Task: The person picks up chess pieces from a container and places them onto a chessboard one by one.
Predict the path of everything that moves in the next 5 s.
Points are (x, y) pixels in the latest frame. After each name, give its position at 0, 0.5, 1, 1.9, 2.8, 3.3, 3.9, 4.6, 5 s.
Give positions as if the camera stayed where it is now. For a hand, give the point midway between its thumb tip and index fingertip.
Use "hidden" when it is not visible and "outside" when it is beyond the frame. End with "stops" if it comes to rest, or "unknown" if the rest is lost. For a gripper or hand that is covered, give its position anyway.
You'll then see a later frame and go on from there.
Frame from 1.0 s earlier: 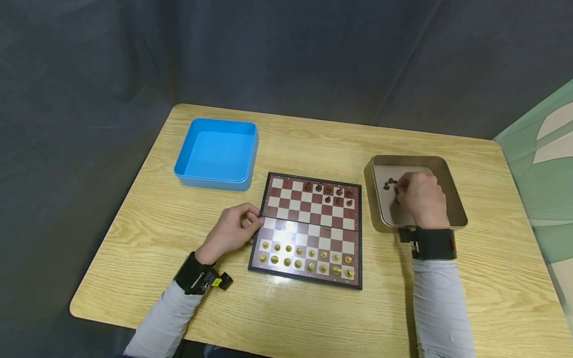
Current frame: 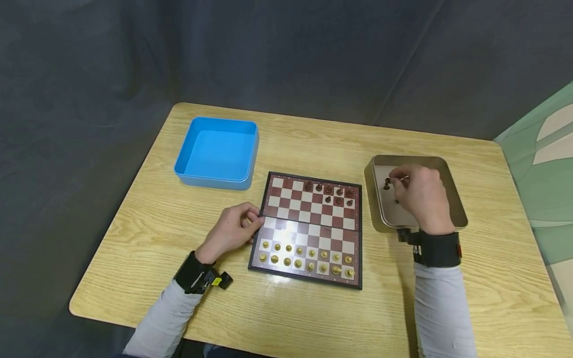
dark brown chess pawn: (389, 180) (376, 179) (356, 181) (328, 187) (318, 196) stops
right hand: (400, 179) (386, 177) (366, 180) (341, 187) (327, 194) (326, 196) (326, 197) (326, 196) (335, 191)

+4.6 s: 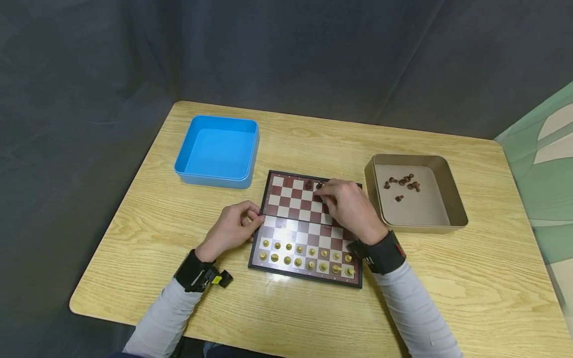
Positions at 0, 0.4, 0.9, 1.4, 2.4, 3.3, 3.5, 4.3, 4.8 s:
right hand: (326, 195) (335, 190) (368, 179) (393, 177) (410, 197) (404, 200) stops

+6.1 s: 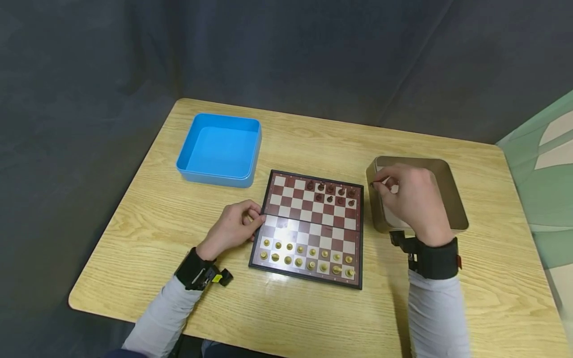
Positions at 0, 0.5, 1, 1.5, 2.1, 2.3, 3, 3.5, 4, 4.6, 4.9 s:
dark brown chess pawn: (372, 184) (339, 180) (322, 181) (311, 187) (309, 193) stops
right hand: (384, 183) (350, 179) (330, 181) (320, 186) (316, 191) (316, 191) (315, 193) (317, 192) (330, 180) (360, 168) (380, 168)

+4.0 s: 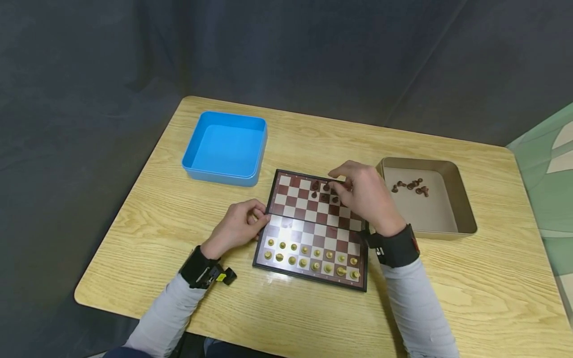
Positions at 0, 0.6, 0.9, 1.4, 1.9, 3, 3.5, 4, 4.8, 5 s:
dark brown chess bishop: (420, 190) (420, 190) (420, 190) (420, 190) (420, 190) (417, 193) (417, 194) (411, 189) (359, 180) (342, 178)
right hand: (336, 181) (367, 169) (388, 169) (409, 171) (425, 186) (429, 190) (428, 191) (423, 187) (373, 176) (359, 173)

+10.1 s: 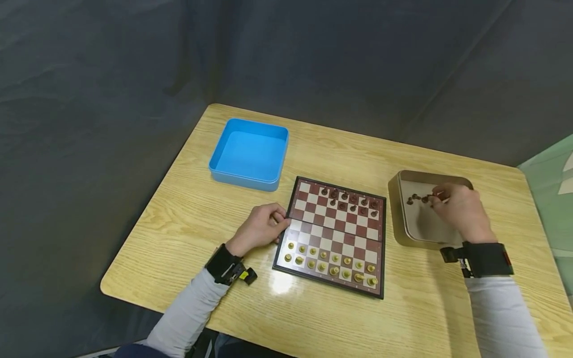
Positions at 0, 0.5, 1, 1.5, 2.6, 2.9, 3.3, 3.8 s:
dark brown chess knight: (425, 199) (425, 199) (423, 201) (423, 200) (427, 195) (416, 182) (391, 173) (358, 173)
right hand: (439, 197) (435, 200) (435, 200) (432, 202) (436, 193) (428, 182) (401, 174) (369, 172)

